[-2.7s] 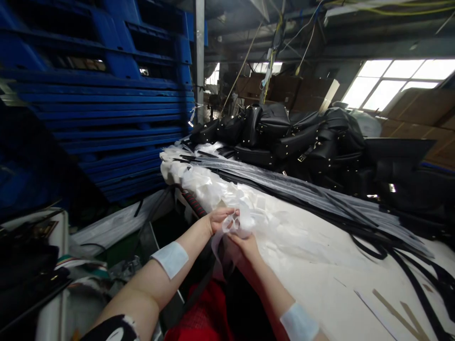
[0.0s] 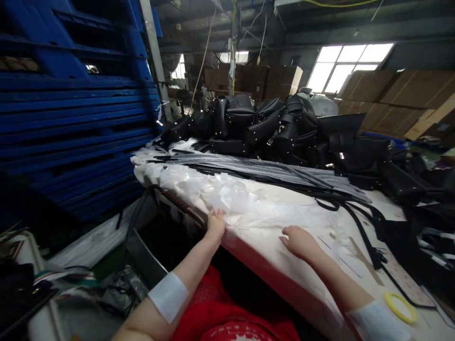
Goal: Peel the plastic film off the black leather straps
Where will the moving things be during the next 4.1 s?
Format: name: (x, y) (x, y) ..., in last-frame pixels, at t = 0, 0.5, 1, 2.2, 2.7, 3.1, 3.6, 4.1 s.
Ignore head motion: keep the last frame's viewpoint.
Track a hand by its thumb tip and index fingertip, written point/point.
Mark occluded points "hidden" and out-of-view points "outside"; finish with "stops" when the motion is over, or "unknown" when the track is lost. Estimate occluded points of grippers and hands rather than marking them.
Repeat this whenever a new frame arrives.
translucent plastic film sleeve: (238, 225) (255, 257) (258, 253) (219, 231) (254, 260) (271, 271) (263, 266) (255, 268)
left hand: (222, 211)/(223, 210) (249, 243)/(253, 248) (270, 262)/(268, 254) (224, 208)/(217, 208) (269, 259)/(263, 259) (254, 237)/(251, 239) (255, 241)/(253, 245) (267, 262)/(272, 263)
right hand: (282, 237)/(283, 237) (259, 249)/(254, 253) (263, 261)/(262, 265) (252, 312)/(249, 305) (258, 269)/(254, 273) (275, 270)/(273, 268) (271, 273)/(267, 273) (259, 283)/(250, 281)

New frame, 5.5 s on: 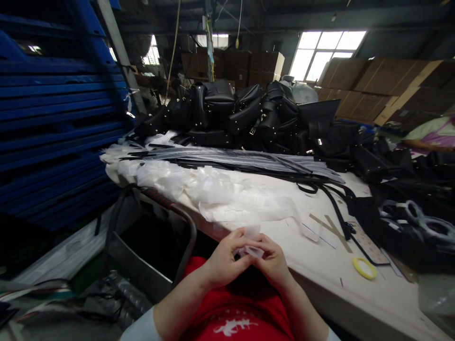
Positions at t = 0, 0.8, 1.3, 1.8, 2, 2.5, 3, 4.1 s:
translucent plastic film sleeve: (251, 242) (252, 252) (250, 253) (255, 254) (254, 251) (242, 230) (241, 239) (253, 235)
left hand: (256, 257)/(262, 249) (248, 257)/(256, 262) (252, 263)/(257, 268) (252, 266)/(257, 271) (253, 264)/(256, 269) (246, 242)/(249, 245) (234, 230)/(235, 214) (248, 235)/(238, 229)
right hand: (246, 252)/(242, 249) (258, 250)/(252, 248) (254, 247)/(252, 251) (249, 248)/(246, 251) (247, 246)/(246, 251) (254, 238)/(248, 225) (241, 250)/(242, 260) (245, 249)/(243, 254)

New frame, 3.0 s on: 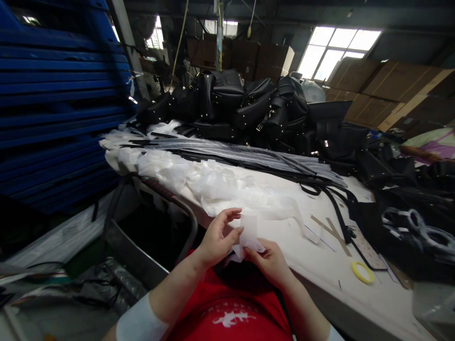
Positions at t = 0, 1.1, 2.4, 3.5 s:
translucent plastic film sleeve: (246, 237) (259, 234) (261, 231) (257, 233)
left hand: (241, 228)/(241, 212) (253, 233)/(244, 227) (253, 226)/(250, 230) (261, 242)/(268, 239)
right hand: (245, 248)/(246, 258) (251, 247)/(247, 252) (251, 239)/(248, 244) (248, 242)/(248, 246)

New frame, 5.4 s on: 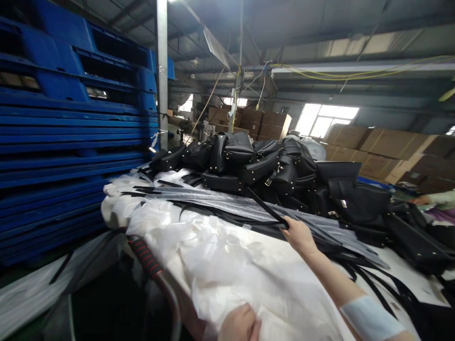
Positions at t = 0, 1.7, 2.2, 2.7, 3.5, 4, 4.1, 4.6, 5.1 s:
pair of black leather straps: (276, 216) outside outside outside (307, 330) (306, 334) outside outside outside
left hand: (259, 324)/(259, 333) outside unknown
right hand: (283, 228)/(281, 222) outside outside unknown

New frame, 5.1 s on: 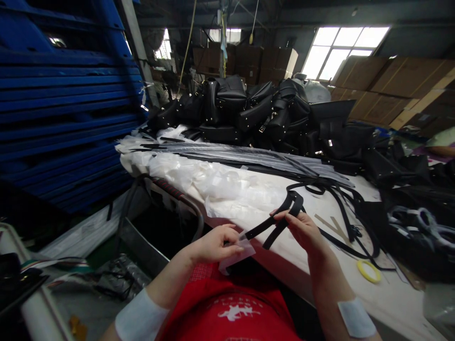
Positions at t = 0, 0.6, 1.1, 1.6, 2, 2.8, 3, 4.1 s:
pair of black leather straps: (291, 203) (299, 204) (297, 205) (297, 206) (298, 206) (274, 204) (279, 202) (290, 204)
left hand: (243, 252)/(233, 258) (249, 244)/(244, 249) (251, 245)/(243, 250) (251, 244)/(245, 250) (251, 243)/(244, 251) (251, 238)/(253, 239) (254, 241)/(254, 230) (261, 229)/(259, 243)
right hand: (285, 215)/(276, 217) (292, 216)/(281, 216) (288, 216)/(277, 214) (285, 218)/(274, 216) (287, 218)/(276, 216) (266, 219)/(255, 220) (268, 212)/(265, 224) (273, 204)/(270, 222)

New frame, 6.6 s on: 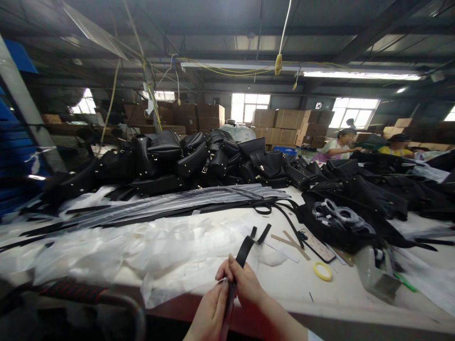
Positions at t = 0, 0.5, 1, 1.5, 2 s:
translucent plastic film sleeve: (227, 314) (233, 310) (238, 295) (233, 285) (235, 296)
pair of black leather straps: (239, 263) (263, 224) (265, 214) (268, 197) (255, 214)
left hand: (230, 284)/(234, 301) (245, 252)/(250, 270) (248, 242)/(256, 260) (248, 219)/(260, 235) (240, 216)/(260, 222)
right hand: (234, 249)/(232, 274) (265, 196)/(261, 217) (265, 180)/(248, 193) (274, 148)/(279, 180) (253, 170)/(261, 202)

